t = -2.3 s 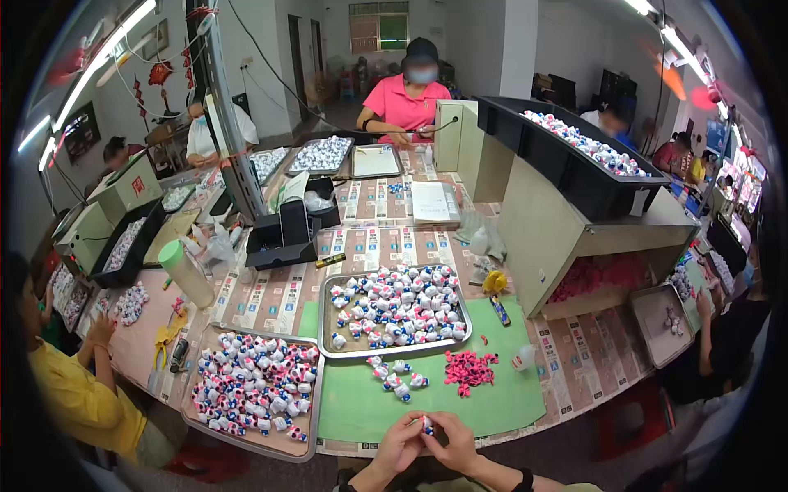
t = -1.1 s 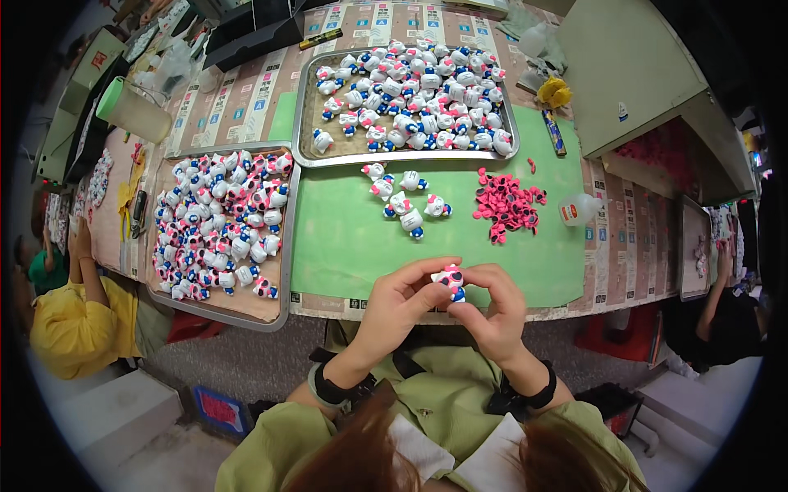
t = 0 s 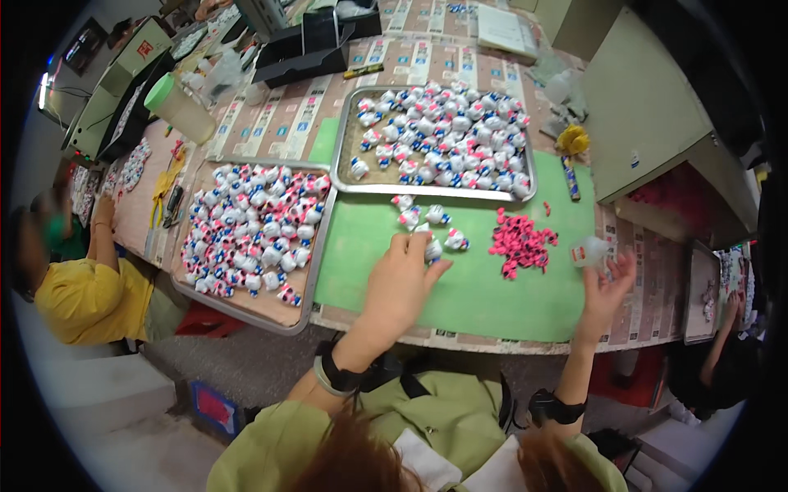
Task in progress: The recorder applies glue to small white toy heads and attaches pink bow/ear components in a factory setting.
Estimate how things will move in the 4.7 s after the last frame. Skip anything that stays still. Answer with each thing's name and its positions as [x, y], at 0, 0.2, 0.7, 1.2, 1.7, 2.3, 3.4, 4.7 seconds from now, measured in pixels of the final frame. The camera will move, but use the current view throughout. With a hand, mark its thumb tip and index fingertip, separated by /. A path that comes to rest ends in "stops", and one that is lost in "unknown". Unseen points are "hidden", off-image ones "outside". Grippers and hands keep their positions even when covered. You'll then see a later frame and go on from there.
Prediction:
translucent glue bottle: [590, 252] [588, 251] [544, 297] [532, 326] [528, 328] [536, 330] [585, 256] [585, 256]
white and blue cat figurine: [432, 251] [430, 259] [456, 288] [460, 295] [460, 297] [457, 296] [436, 286] [443, 295]
left hand: [440, 265]/[427, 242] [435, 265]/[426, 244] [448, 297]/[455, 269] [459, 315]/[459, 279] [460, 316]/[461, 283] [456, 314]/[457, 283] [440, 302]/[437, 273] [443, 309]/[442, 281]
right hand: [591, 267]/[626, 251] [572, 254]/[598, 230] [533, 307]/[545, 273] [514, 342]/[546, 312] [508, 346]/[543, 316] [514, 348]/[548, 319] [587, 272]/[607, 263] [519, 298]/[520, 288]

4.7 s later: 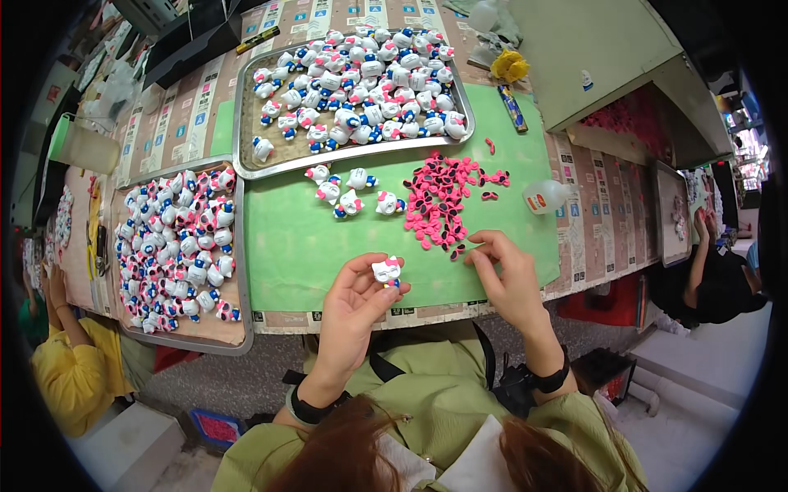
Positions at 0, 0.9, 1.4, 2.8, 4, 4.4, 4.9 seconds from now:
white and blue cat figurine: [388, 272] [415, 286] [418, 295] [424, 300] hidden hidden hidden
white and blue cat figurine: [348, 204] [348, 204] [348, 204] [348, 204] [348, 204] [357, 207] [380, 260]
tiny pink sunglasses: [458, 252] [417, 291] [427, 296] [432, 301] hidden hidden hidden
left hand: [392, 290]/[383, 256] [417, 305]/[416, 272] [415, 312]/[415, 279] [427, 313]/[424, 285] [215, 242]/[200, 225] [354, 226]/[351, 199] [384, 271]/[383, 235]
right hand: [477, 255]/[476, 243] [441, 302]/[428, 286] [433, 310]/[430, 281] [439, 308]/[437, 287] outside [595, 248]/[614, 213] [544, 210]/[551, 185]

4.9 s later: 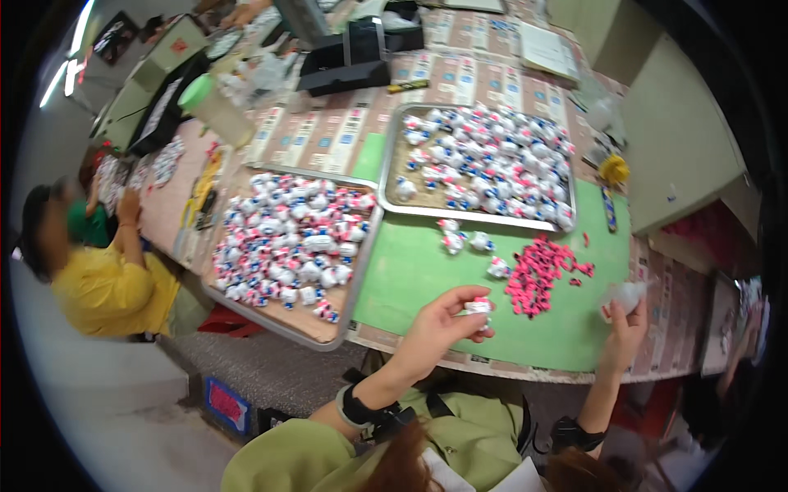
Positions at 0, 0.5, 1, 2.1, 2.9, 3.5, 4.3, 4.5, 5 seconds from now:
translucent glue bottle: [622, 299] [565, 351] [562, 355] [598, 344] [617, 290] stops
white and blue cat figurine: [480, 310] [492, 318] [494, 323] [489, 321] [486, 320] [515, 341] [510, 340] [513, 347] [514, 355]
tiny pink sunglasses: hidden hidden hidden hidden [549, 300] [525, 324] [516, 343] [519, 350] [519, 359]
left hand: [482, 319]/[488, 291] [492, 336]/[494, 304] [495, 341]/[498, 309] [485, 337]/[487, 306] [486, 337]/[487, 307] [512, 355]/[521, 328] [506, 352]/[515, 323] [506, 360]/[515, 335] [509, 365]/[515, 345]
right hand: [614, 303]/[625, 282] [546, 370]/[579, 342] [539, 375]/[575, 348] [588, 351]/[608, 335] [556, 309]/[558, 303] [533, 334]/[533, 322] [524, 353]/[527, 333] [520, 357]/[523, 339] [517, 362]/[522, 348]

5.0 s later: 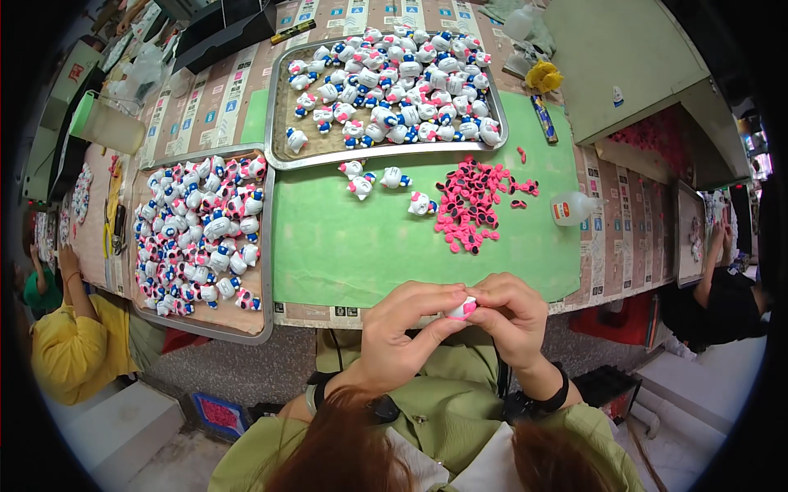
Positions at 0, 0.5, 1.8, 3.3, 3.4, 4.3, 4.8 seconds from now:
translucent glue bottle: [573, 209] [573, 209] [573, 209] [571, 242] [563, 249] [530, 294] [543, 312]
white and blue cat figurine: [462, 307] [454, 290] [449, 291] hidden hidden hidden hidden
white and blue cat figurine: [422, 203] [422, 203] [422, 203] [425, 248] [423, 255] [429, 276] [435, 274]
tiny pink sunglasses: [469, 310] [458, 297] [449, 286] hidden hidden hidden hidden
left hand: [458, 320]/[460, 296] [447, 306]/[453, 268] [439, 289]/[453, 271] [431, 258]/[430, 226] [433, 269]/[432, 236] [432, 290]/[436, 247] [436, 296]/[434, 254]
right hand: [468, 313]/[469, 296] [458, 316]/[469, 283] [450, 306]/[461, 285] [557, 245]/[565, 213] [547, 258]/[555, 221] [514, 311]/[537, 276] [517, 343]/[558, 294]

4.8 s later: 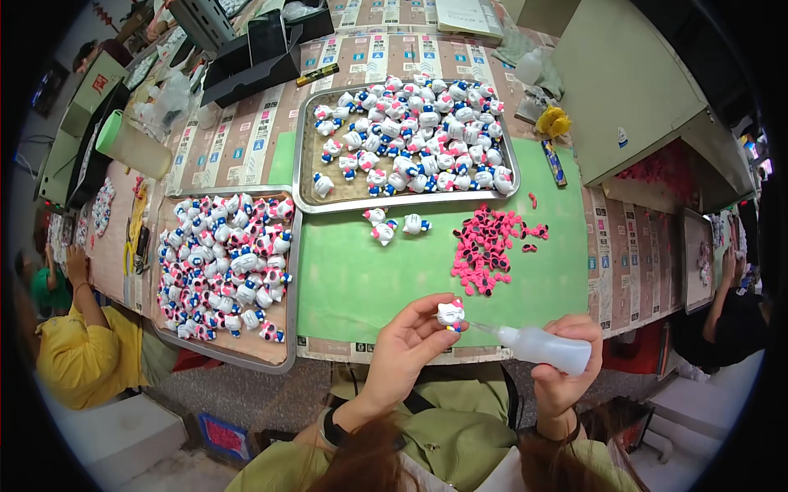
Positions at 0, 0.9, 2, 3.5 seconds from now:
translucent glue bottle: [547, 348] [536, 351] [537, 345] [587, 251]
right hand: [524, 377]/[563, 331] [511, 375]/[548, 335] [514, 371]/[552, 330] [531, 261]/[536, 255]

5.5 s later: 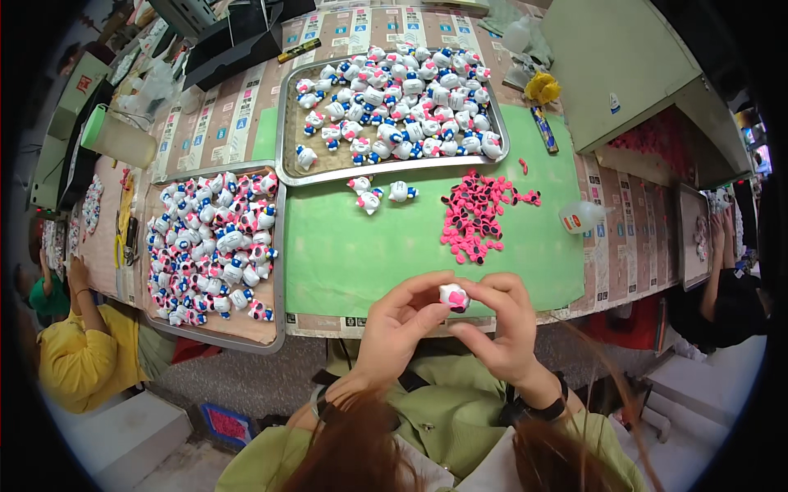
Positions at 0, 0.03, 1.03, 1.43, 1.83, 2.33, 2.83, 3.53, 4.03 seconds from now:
translucent glue bottle: [580, 218] [580, 218] [580, 218] [580, 218] [585, 221] [593, 255] [520, 283] [524, 306] [531, 307]
white and blue cat figurine: [401, 192] [401, 192] [401, 192] [396, 227] [379, 225] [422, 259] [427, 266] [434, 277] [432, 278]
left hand: [445, 311]/[451, 276] [445, 309]/[451, 273] [382, 213]/[387, 177] [386, 243]/[396, 219] [393, 240]/[389, 213] [409, 265]/[413, 238] [433, 285]/[426, 252] [442, 298]/[434, 262] [439, 298]/[431, 263]
right hand: [458, 320]/[465, 285] [457, 320]/[465, 284] outside [642, 274]/[660, 249] [571, 224]/[600, 201] [578, 258]/[583, 223] [509, 304]/[528, 268] [507, 328]/[541, 289] [515, 328]/[550, 291]

